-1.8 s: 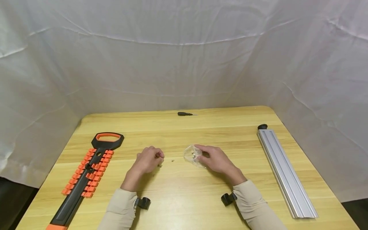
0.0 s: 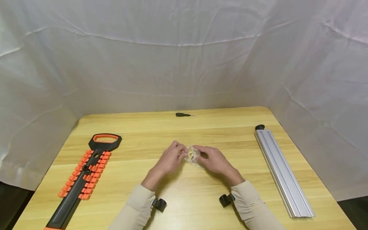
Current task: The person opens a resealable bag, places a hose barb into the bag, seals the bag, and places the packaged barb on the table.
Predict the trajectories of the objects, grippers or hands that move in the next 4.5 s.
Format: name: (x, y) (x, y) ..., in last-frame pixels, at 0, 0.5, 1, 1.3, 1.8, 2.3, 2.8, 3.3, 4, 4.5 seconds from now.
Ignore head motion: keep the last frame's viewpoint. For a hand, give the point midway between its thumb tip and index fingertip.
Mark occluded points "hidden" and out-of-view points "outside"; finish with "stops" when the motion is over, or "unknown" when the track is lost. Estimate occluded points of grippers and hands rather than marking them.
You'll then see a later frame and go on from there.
left hand: (188, 153) (174, 152) (171, 156) (172, 161) (173, 162) (173, 157) (180, 152) (187, 153) (172, 152) (163, 158)

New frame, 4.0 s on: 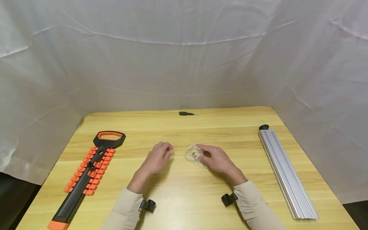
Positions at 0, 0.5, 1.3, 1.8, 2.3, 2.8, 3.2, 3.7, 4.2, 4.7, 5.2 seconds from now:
small metal hose barb: hidden (162, 165) (161, 165) (172, 160) (183, 156) (192, 153) hidden hidden hidden hidden hidden
left hand: (174, 151) (166, 156) (161, 166) (171, 157) (185, 155) (193, 152) (190, 151) (176, 153) (166, 158) (163, 166) (165, 165)

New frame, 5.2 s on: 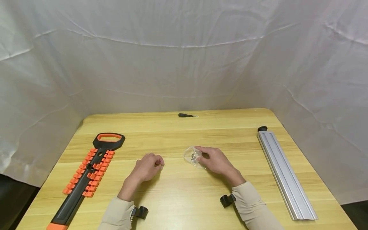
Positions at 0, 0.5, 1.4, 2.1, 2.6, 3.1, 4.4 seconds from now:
small metal hose barb: (163, 165) (171, 162) (186, 155) hidden hidden hidden hidden
left hand: (164, 167) (168, 162) (187, 154) (190, 154) (192, 162) (193, 163) (185, 156)
right hand: (197, 152) (197, 152) (197, 153) (197, 153) (199, 152) (209, 151) (210, 158)

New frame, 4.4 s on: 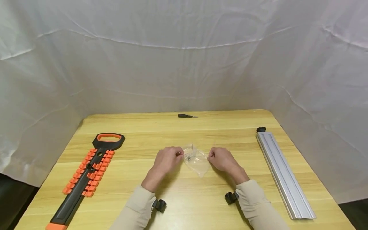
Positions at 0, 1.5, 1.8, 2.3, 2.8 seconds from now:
clear resealable plastic bag: (196, 160) (192, 156) (192, 153) (189, 147) (188, 145)
left hand: (185, 156) (184, 138) (183, 135) (180, 129) (182, 130)
right hand: (210, 158) (208, 169) (206, 167) (201, 162) (200, 155)

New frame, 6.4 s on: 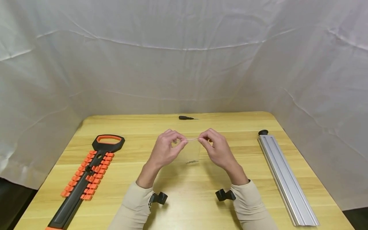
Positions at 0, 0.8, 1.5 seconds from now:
right hand: (199, 140) (200, 140) (211, 142)

